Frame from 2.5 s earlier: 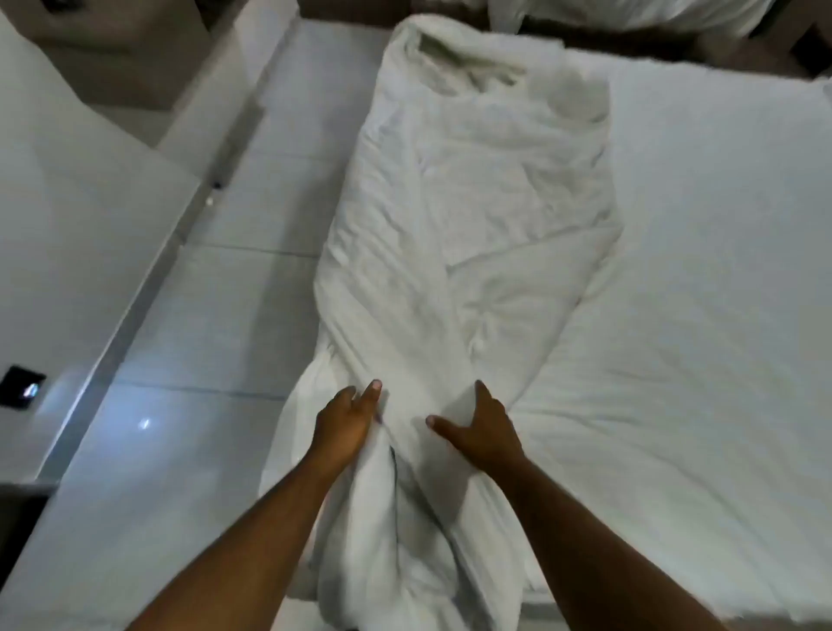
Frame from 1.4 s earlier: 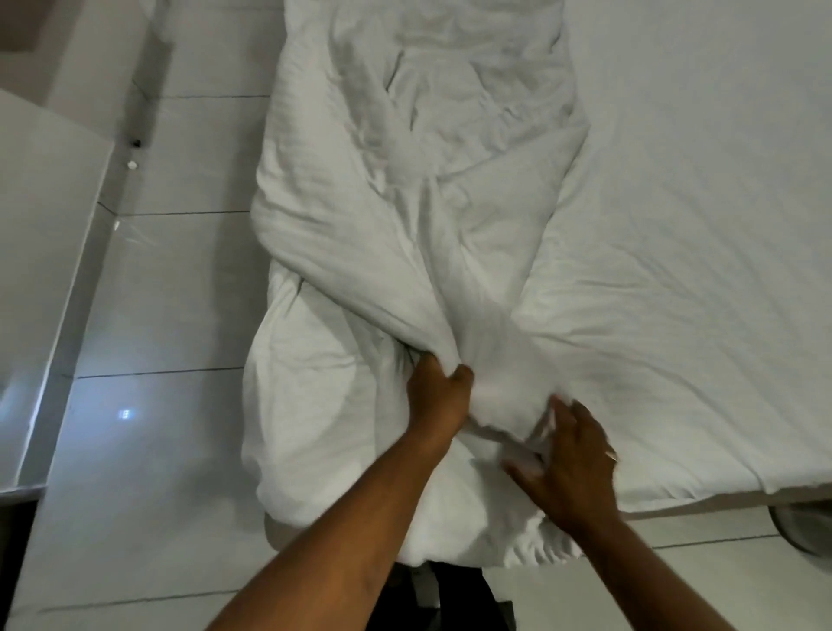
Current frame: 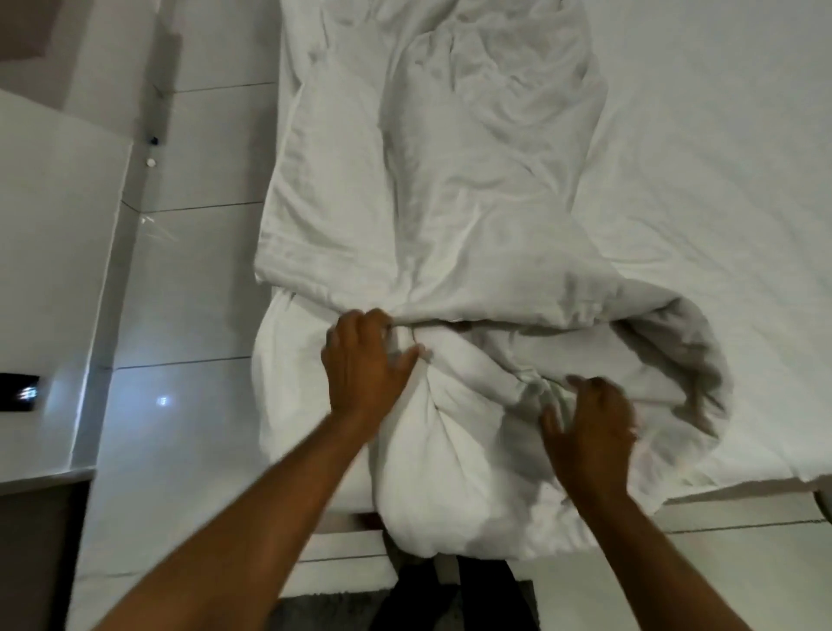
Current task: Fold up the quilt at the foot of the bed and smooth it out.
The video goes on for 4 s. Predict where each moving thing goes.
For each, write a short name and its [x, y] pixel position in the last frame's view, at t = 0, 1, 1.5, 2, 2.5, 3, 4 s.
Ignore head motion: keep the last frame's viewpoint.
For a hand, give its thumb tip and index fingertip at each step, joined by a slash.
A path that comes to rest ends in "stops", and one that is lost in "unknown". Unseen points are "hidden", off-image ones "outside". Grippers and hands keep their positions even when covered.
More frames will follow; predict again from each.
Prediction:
white quilt: [442, 234] [431, 252] [458, 233] [446, 255] [430, 249] [458, 257] [467, 178]
left hand: [418, 364]/[381, 345] [333, 320]/[340, 276] [455, 463]/[443, 425] [320, 501]/[333, 484] [391, 532]/[375, 481] [491, 452]/[470, 372] [397, 235]/[376, 213]
right hand: [535, 418]/[556, 393] [573, 331]/[577, 302] [733, 453]/[741, 444] [651, 499]/[646, 475] [627, 499]/[646, 452] [801, 525]/[802, 542] [614, 285]/[641, 256]

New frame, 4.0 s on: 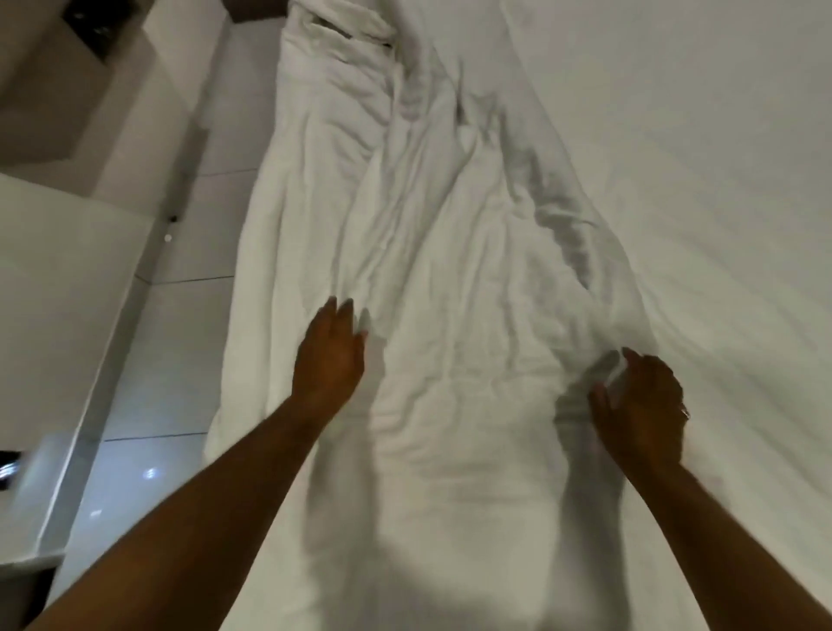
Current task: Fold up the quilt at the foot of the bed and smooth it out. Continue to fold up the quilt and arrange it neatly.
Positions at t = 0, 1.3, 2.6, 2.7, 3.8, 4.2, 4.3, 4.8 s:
white quilt: [422, 273] [417, 270] [391, 328] [391, 322] [382, 216] [376, 159] [376, 151] [382, 167]
left hand: [351, 330]/[333, 307] [387, 373]/[352, 332] [325, 426]/[335, 362] [321, 427]/[334, 362] [312, 180]/[331, 159] [341, 128]/[348, 130] [346, 121]/[353, 124] [274, 142]/[290, 150]
right hand: [587, 386]/[615, 352] [602, 287]/[630, 277] [373, 462]/[422, 446] [373, 462]/[421, 447] [365, 379]/[405, 426] [280, 278]/[309, 280] [298, 277]/[317, 282] [241, 281]/[270, 276]

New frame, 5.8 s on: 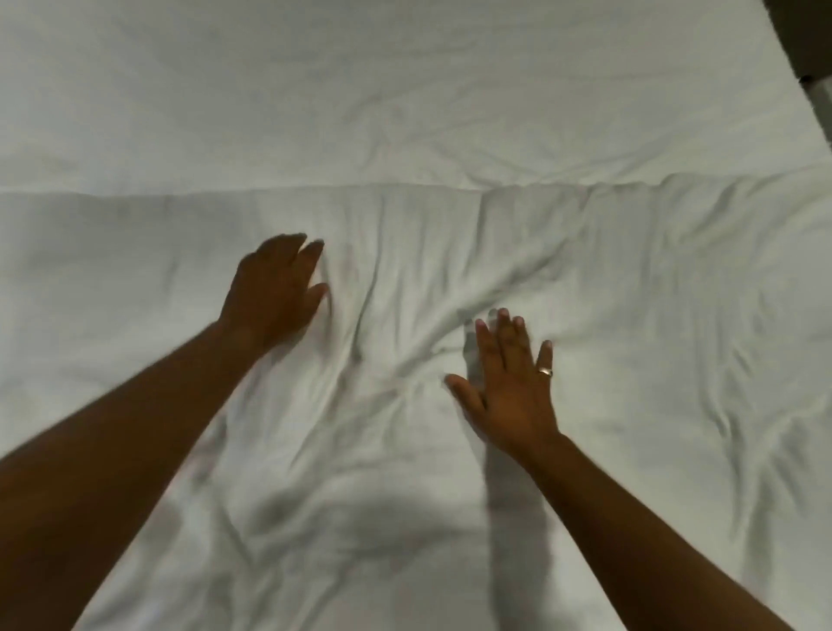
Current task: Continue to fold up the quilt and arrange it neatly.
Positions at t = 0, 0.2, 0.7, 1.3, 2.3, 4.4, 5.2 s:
white quilt: [390, 403] [369, 373] [401, 341] [479, 337] [521, 329] [304, 334] [248, 404]
left hand: [322, 280]/[307, 238] [335, 249]/[306, 227] [344, 213]/[341, 191] [431, 189]/[387, 178] [478, 294]/[457, 235] [163, 167]/[151, 158] [100, 509]/[95, 484]
right hand: [449, 373]/[483, 324] [426, 354]/[463, 314] [437, 337]/[460, 304] [633, 206]/[657, 195] [490, 292]/[514, 260] [391, 184]/[400, 161] [343, 415]/[370, 386]

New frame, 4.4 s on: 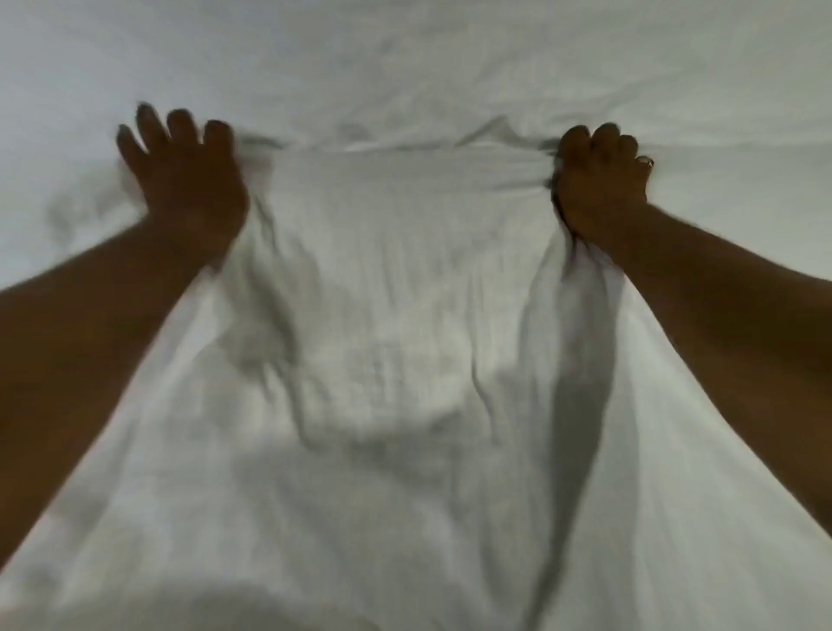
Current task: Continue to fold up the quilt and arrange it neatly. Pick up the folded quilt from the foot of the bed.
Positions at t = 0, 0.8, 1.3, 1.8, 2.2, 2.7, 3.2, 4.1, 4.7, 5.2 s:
white quilt: [455, 390] [475, 552] [395, 615] outside [428, 615] [406, 500] outside outside outside outside
left hand: [244, 166]/[221, 154] outside outside outside outside outside outside outside outside outside
right hand: [573, 171]/[579, 137] [624, 555]/[638, 493] outside outside outside outside outside outside outside outside

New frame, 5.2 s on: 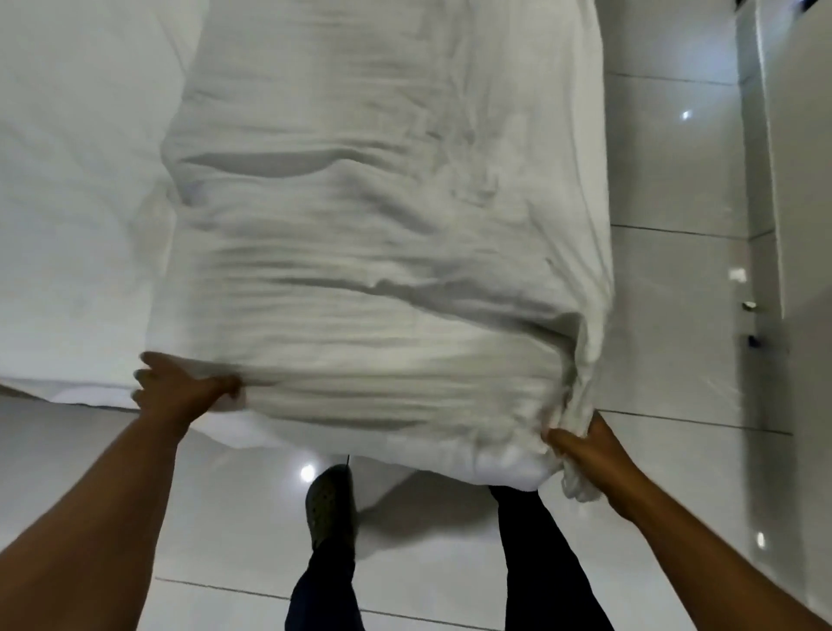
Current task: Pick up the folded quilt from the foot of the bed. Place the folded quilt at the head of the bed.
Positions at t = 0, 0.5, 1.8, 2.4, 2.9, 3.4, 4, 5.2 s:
white quilt: [390, 195] [301, 261] [344, 323] [173, 499] outside [239, 84] [334, 45] [380, 87]
left hand: [238, 384]/[156, 363] [88, 481]/[98, 457] [195, 513]/[187, 488] outside outside outside [226, 124]/[233, 80] [319, 287]/[305, 237]
right hand: [549, 434]/[557, 426] [538, 530]/[535, 525] [455, 509]/[461, 481] outside outside [617, 185]/[570, 215] [470, 152]/[487, 90] [405, 308]/[437, 259]

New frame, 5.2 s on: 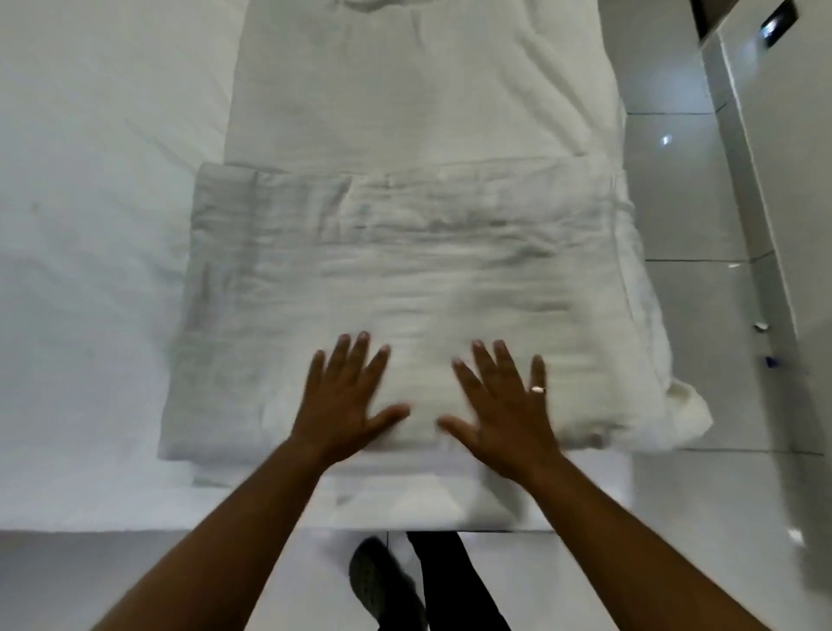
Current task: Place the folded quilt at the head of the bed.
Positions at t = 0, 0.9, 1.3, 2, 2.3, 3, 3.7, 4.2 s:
white quilt: [422, 208] [371, 318] [342, 370] [406, 169] [401, 200] [415, 190] [405, 198] [389, 203]
left hand: [383, 415]/[356, 355] [91, 613]/[121, 581] [33, 616]/[64, 602] [292, 252]/[281, 209] [340, 281]/[320, 232] [368, 274]/[332, 227] [311, 398]/[285, 335] [241, 370]/[244, 368]
right hand: [469, 422]/[491, 364] [718, 618]/[678, 579] outside/[685, 594] [503, 223]/[525, 183] [478, 229]/[519, 231] [425, 253]/[447, 212] [530, 410]/[571, 355] [568, 384]/[553, 366]

